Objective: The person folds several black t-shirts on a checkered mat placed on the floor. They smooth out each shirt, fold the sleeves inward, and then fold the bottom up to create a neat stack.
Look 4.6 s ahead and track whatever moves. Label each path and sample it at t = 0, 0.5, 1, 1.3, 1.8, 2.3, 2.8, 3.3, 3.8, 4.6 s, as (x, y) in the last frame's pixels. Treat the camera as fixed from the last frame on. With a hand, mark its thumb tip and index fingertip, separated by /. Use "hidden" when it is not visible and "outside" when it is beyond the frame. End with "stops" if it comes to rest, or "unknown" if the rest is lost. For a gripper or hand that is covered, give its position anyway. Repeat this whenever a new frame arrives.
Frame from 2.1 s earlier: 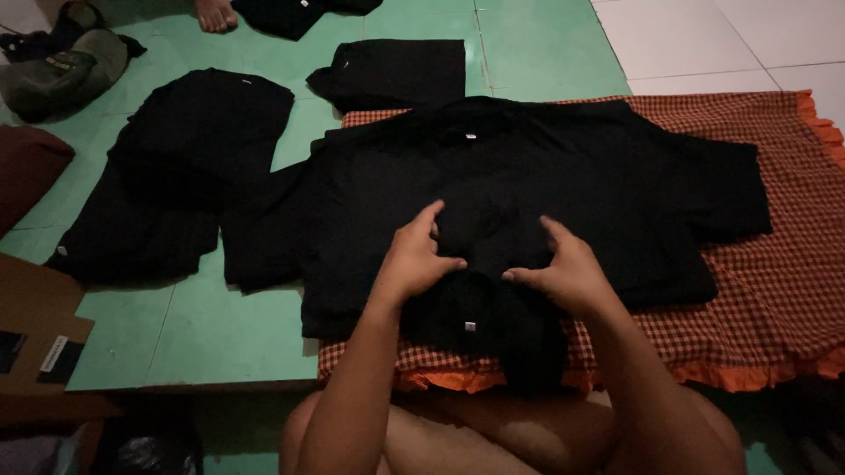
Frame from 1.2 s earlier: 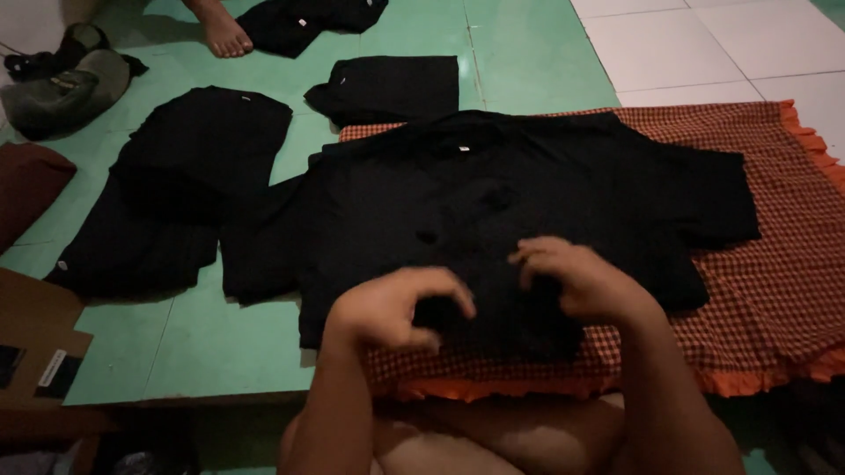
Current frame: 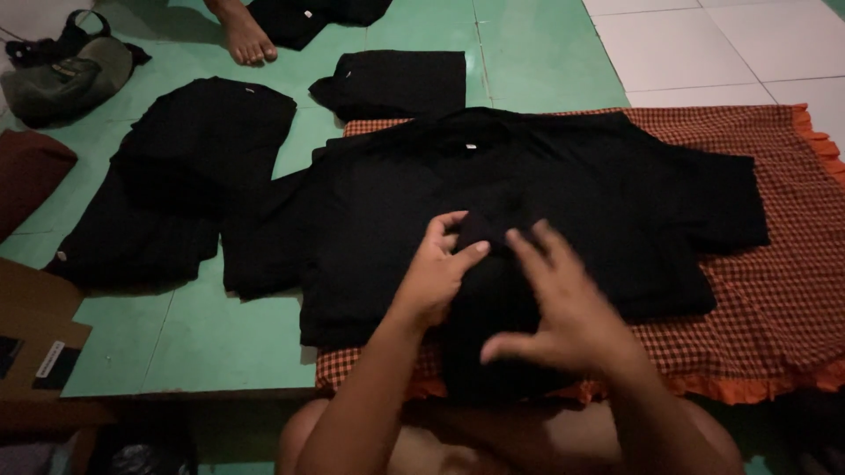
black t-shirt: (488, 303) (516, 275) (496, 266) (497, 285) (512, 289) (497, 319) (495, 356) (492, 337) (490, 315) (479, 310)
left hand: (487, 247)/(467, 215) (438, 284)/(441, 215) (436, 256)/(444, 225) (427, 249)/(432, 208) (459, 297)/(460, 295) (462, 265)/(429, 225) (449, 219)/(440, 215) (451, 258)/(475, 215) (392, 205)/(388, 192) (341, 204)/(329, 199)
right hand: (485, 362)/(510, 234) (561, 283)/(553, 228) (544, 251)/(536, 221) (559, 244)/(558, 206) (606, 338)/(569, 336) (514, 322)/(517, 278) (475, 342)/(468, 328) (506, 253)/(515, 213) (501, 228)/(507, 215) (596, 207)/(586, 188)

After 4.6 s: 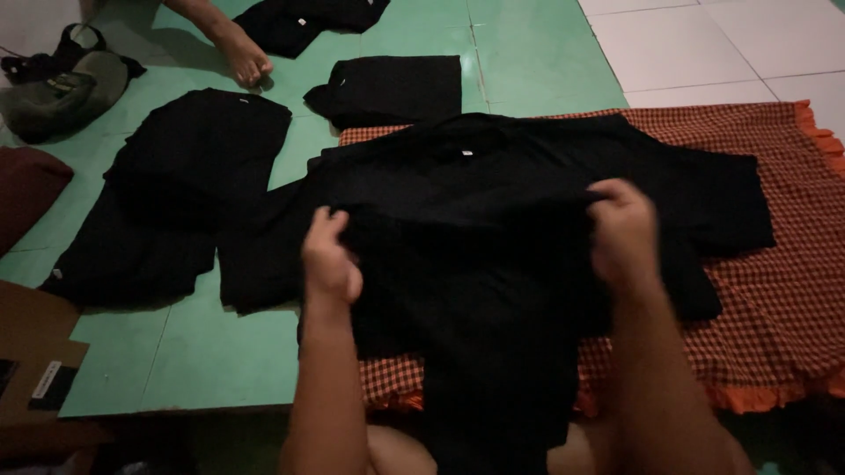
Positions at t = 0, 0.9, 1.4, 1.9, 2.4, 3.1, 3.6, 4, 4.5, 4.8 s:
black t-shirt: (478, 323) (498, 305) (501, 296) (498, 300) (488, 286) (472, 294) (477, 292) (485, 300) (463, 303) (456, 303)
left hand: (334, 218)/(323, 213) (448, 208)/(452, 182) (460, 214)/(452, 191) (407, 213)/(405, 189) (366, 195)/(357, 164) (591, 359)/(569, 338) (653, 412)/(640, 384) (430, 253)/(404, 217) (347, 257)/(303, 242) (339, 269)/(310, 261)
right hand: (595, 216)/(584, 196) (564, 175)/(585, 142) (580, 166)/(602, 161) (592, 186)/(609, 180) (599, 140)/(624, 105) (617, 233)/(626, 211) (621, 234)/(618, 215) (599, 191)/(603, 170) (424, 207)/(417, 177) (349, 211)/(345, 180)

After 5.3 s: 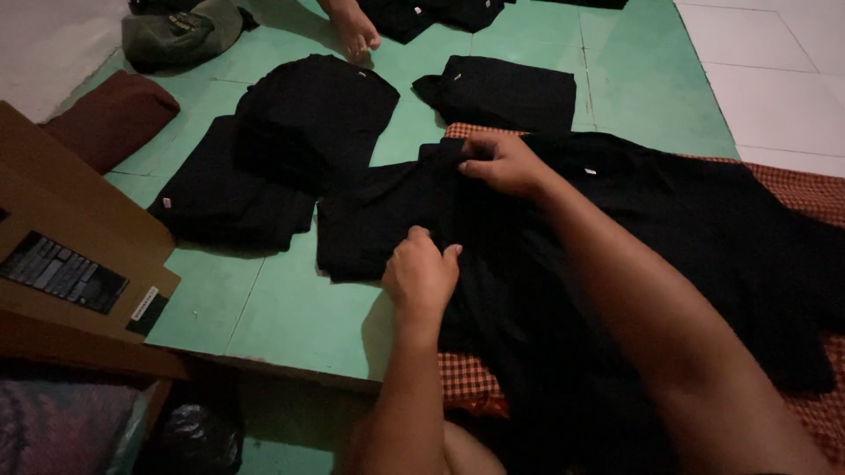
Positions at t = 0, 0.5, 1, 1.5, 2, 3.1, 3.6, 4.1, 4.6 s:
black t-shirt: (561, 310) (557, 305) (554, 299) (555, 299) (592, 315) (610, 294) (593, 294) (582, 295) (575, 291)
left hand: (455, 249)/(425, 240) (442, 225)/(427, 234) (441, 250)/(429, 249) (427, 252)/(408, 257) (563, 272)/(544, 249) (672, 167)/(667, 158) (616, 180)/(614, 161) (539, 186)/(532, 170) (501, 153)/(488, 144)
right hand: (463, 168)/(462, 159) (451, 153)/(455, 143) (478, 162)/(455, 153) (463, 168)/(439, 152) (661, 191)/(679, 177) (782, 182)/(781, 182) (754, 183)/(744, 177) (755, 172)/(741, 171) (760, 176)/(742, 169)

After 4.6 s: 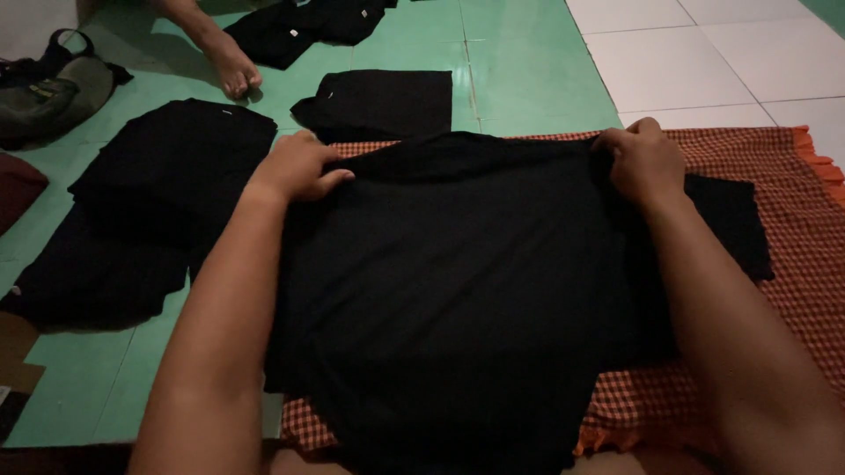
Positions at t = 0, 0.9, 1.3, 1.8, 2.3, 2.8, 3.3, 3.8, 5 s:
black t-shirt: (459, 297) (443, 305) (454, 324) (480, 336) (472, 329) (466, 323) (461, 311) (460, 309) (490, 311)
left hand: (350, 172)/(340, 164) (586, 424)/(545, 389) (589, 437)/(559, 419) outside/(658, 446) (629, 386)/(615, 363) (594, 296)/(582, 244) (611, 311)/(593, 251) (602, 304)/(581, 246) (450, 237)/(431, 191)
right hand: (618, 147)/(601, 142) (612, 294)/(638, 269) (648, 332)/(647, 300) (674, 338)/(656, 319) (646, 339)/(641, 314) (648, 307)/(651, 290) (593, 185)/(588, 164) (601, 177)/(601, 149) (536, 228)/(550, 183)

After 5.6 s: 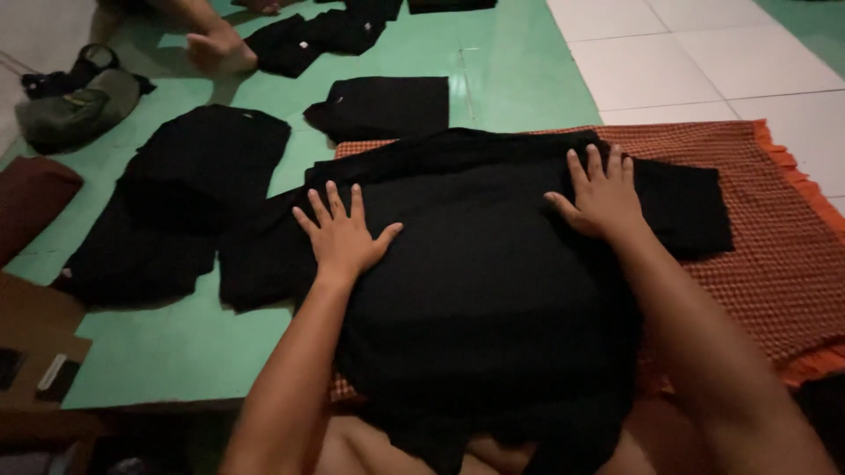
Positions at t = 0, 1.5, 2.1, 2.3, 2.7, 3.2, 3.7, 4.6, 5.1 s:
black t-shirt: (482, 290) (475, 288) (476, 293) (480, 291) (475, 294) (464, 291) (466, 305) (466, 313) (468, 300)
left hand: (398, 228)/(353, 190) (542, 323)/(544, 307) (553, 453)/(537, 443) (555, 434)/(550, 427) (578, 438)/(562, 350) (530, 417)/(523, 394) (368, 326)/(354, 276) (307, 336)/(305, 329) (294, 330)/(296, 325)
right hand: (549, 197)/(573, 154) (545, 284)/(556, 238) (563, 450)/(548, 404) (573, 458)/(547, 400) (585, 391)/(562, 372) (621, 388)/(599, 378) (417, 412)/(409, 367) (325, 378)/(333, 370) (370, 436)/(377, 424)

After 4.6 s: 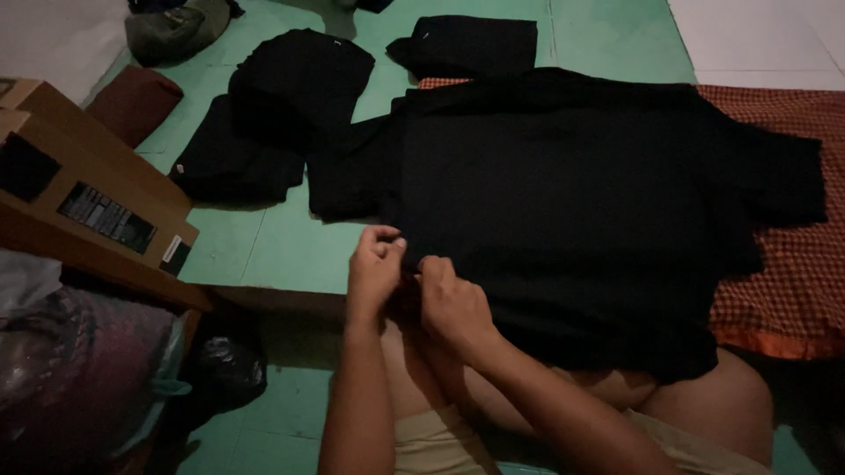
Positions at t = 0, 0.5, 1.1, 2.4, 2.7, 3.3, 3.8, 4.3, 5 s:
black t-shirt: (554, 237) (553, 230) (551, 239) (561, 192) (562, 191) (560, 192) (561, 189) (567, 210) (554, 200)
left hand: (400, 243)/(395, 238) (385, 238)/(386, 235) (474, 365)/(484, 295) (477, 216)/(471, 179) (464, 208)/(467, 179) (405, 186)/(432, 171) (456, 213)/(451, 204) (447, 270)/(432, 260) (441, 174)/(427, 170)
right hand: (416, 279)/(424, 273) (445, 340)/(450, 331) (524, 338)/(526, 311) (635, 246)/(646, 213) (640, 243)/(654, 211) (727, 195)/(718, 187) (661, 227)/(660, 216) (705, 294)/(706, 286) (675, 185)/(679, 181)

